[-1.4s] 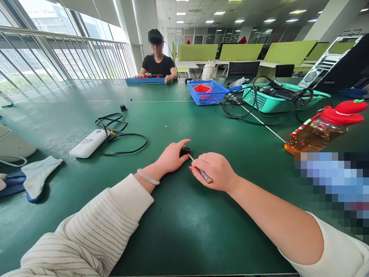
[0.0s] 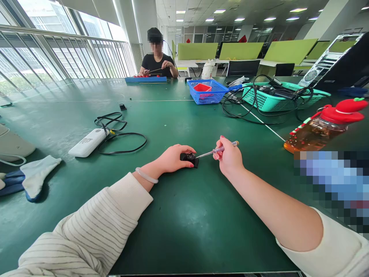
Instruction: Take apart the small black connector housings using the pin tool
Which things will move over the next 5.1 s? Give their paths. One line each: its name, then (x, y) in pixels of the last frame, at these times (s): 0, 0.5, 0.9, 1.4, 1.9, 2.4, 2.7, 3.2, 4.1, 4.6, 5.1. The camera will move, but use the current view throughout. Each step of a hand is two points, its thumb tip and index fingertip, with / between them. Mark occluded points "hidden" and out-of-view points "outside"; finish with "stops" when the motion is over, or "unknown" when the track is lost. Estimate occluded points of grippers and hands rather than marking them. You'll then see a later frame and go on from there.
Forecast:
silver pin tool: (218, 150) (215, 150) (218, 150) (220, 149) (214, 151) (211, 159) (213, 158) (211, 159) (214, 148) (213, 148) (210, 157)
black connector housing: (190, 159) (191, 162) (191, 160) (191, 159) (188, 155) (187, 153) (186, 153) (187, 154) stops
left hand: (193, 165)/(196, 154) (194, 169)/(197, 159) (194, 165)/(196, 156) (193, 164)/(196, 155) (190, 158)/(193, 151) (189, 156)/(189, 149) (190, 156)/(189, 149) (191, 158)/(190, 151) (190, 161)/(193, 151) (192, 163)/(193, 152) (192, 163)/(194, 152)
right hand: (218, 133)/(221, 147) (216, 133)/(218, 149) (219, 134)/(221, 149) (220, 133)/(222, 149) (207, 140)/(213, 154) (198, 155)/(206, 163) (203, 150)/(208, 161) (204, 150)/(203, 162) (208, 140)/(207, 151) (205, 142)/(206, 151) (200, 153)/(202, 162)

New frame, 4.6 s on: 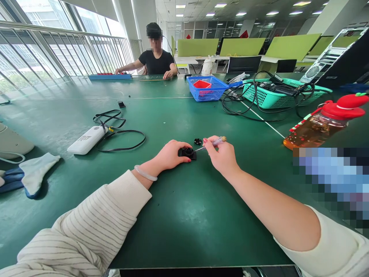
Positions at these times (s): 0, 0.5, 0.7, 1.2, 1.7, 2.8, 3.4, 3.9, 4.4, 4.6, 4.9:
silver pin tool: (211, 145) (208, 153) (203, 155) (207, 148) (219, 137) (211, 141) (214, 140) (214, 141) (212, 143) stops
black connector housing: (187, 153) (187, 153) (186, 153) (187, 154) (187, 152) (184, 149) (186, 155) (133, 176) (100, 173) (97, 173) (92, 166)
small black connector insert: (198, 142) (198, 142) (198, 142) (198, 142) (198, 142) (189, 147) hidden hidden hidden hidden hidden
left hand: (190, 160)/(192, 149) (191, 160)/(192, 150) (191, 160)/(193, 150) (191, 158)/(193, 149) (177, 144)/(181, 141) (188, 154)/(188, 144) (192, 159)/(193, 155) (139, 176)/(143, 171) (111, 172)/(112, 167) (105, 173)/(108, 167) (92, 165)/(96, 158)
right hand: (203, 138)/(204, 148) (198, 150)/(200, 159) (194, 154)/(196, 161) (199, 145)/(199, 152) (216, 132)/(213, 136) (208, 137)/(205, 142) (212, 135)/(209, 141) (212, 135)/(208, 142) (209, 138)/(206, 145) stops

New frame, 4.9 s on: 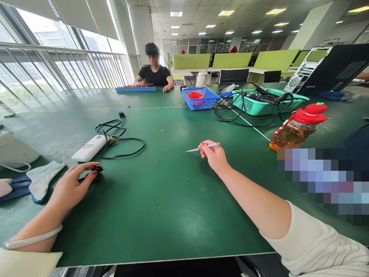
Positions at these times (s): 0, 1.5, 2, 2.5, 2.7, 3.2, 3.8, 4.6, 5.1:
silver pin tool: (204, 148) (201, 149) (202, 149) (201, 149) (201, 149) (201, 150) (201, 147) (206, 158) (203, 162)
black connector housing: (96, 172) (92, 179) (91, 178) (94, 177) (95, 177) (97, 179) (145, 177) (185, 158) (185, 159)
left hand: (96, 170)/(100, 164) (82, 182)/(80, 175) (91, 179)/(93, 164) (95, 179)/(98, 166) (97, 180)/(100, 167) (100, 182)/(100, 168) (144, 179)/(147, 168) (188, 162)/(187, 154) (187, 161)/(187, 155)
right hand: (200, 142)/(199, 150) (198, 145)/(197, 152) (198, 144)/(197, 151) (197, 145)/(197, 152) (197, 145)/(197, 152) (197, 145)/(197, 152) (197, 146)/(196, 150) (201, 150)/(201, 163) (193, 158)/(195, 166)

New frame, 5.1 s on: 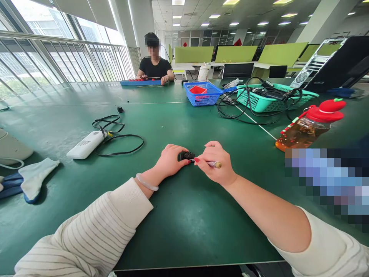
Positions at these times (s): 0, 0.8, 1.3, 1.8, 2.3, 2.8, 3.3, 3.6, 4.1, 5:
silver pin tool: (207, 162) (201, 171) (203, 171) (213, 150) (213, 148) (210, 145) stops
black connector housing: (186, 157) (186, 156) (187, 156) (186, 157) (187, 157) (186, 158) (190, 164) (190, 164) (189, 161) (187, 158)
left hand: (189, 160)/(188, 154) (187, 160)/(187, 153) (187, 160)/(187, 153) (188, 160)/(187, 152) (188, 161)/(187, 153) (189, 161)/(188, 154) (192, 169)/(194, 161) (192, 170)/(194, 162) (192, 165)/(192, 159) (189, 162)/(189, 155)
right hand: (196, 157)/(197, 166) (189, 166)/(195, 172) (190, 165)/(197, 172) (210, 136)/(204, 152) (212, 132)/(210, 148) (205, 140)/(209, 142) (203, 139)/(206, 141) (204, 140)/(207, 139) (202, 142)/(211, 131) (210, 136)/(216, 132)

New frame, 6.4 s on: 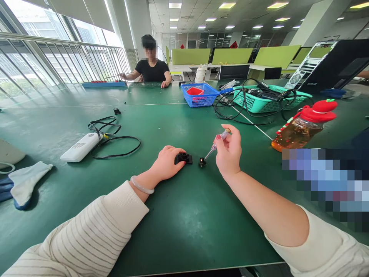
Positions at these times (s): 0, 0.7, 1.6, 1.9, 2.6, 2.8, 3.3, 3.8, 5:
silver pin tool: (217, 144) (200, 148) (195, 154) (190, 158) (198, 151) (196, 151) (214, 145) (211, 144) (211, 147)
black connector housing: (183, 158) (183, 158) (182, 158) (180, 158) (182, 158) (182, 158) (184, 157) (182, 157) (188, 169)
small black connector insert: (202, 162) (196, 161) (196, 161) (196, 161) (196, 161) (196, 161) (196, 161) (192, 159) hidden
left hand: (184, 162)/(186, 155) (184, 163)/(186, 154) (185, 164)/(186, 155) (185, 162)/(186, 156) (185, 163)/(186, 154) (185, 162)/(187, 154) (172, 152)/(178, 144) (185, 157)/(188, 150) (195, 172)/(196, 168)
right hand: (215, 136)/(220, 127) (197, 147)/(197, 140) (193, 155)/(191, 151) (190, 159)/(187, 157) (196, 153)/(194, 150) (193, 153)/(191, 150) (215, 138)/(219, 128) (211, 138)/(214, 130) (213, 138)/(215, 132)

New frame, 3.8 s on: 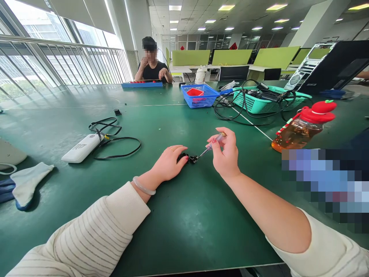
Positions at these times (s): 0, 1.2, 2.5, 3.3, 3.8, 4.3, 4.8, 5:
silver pin tool: (212, 145) (211, 148) (207, 150) stops
black connector housing: (183, 158) (189, 170) (85, 181) (87, 180) stops
left hand: (186, 158)/(188, 151) (195, 173)/(196, 169) (71, 174)/(81, 169) (76, 174)/(85, 170) (75, 175)/(84, 168) (76, 174)/(85, 169) (81, 175)/(86, 168) (82, 175)/(87, 168)

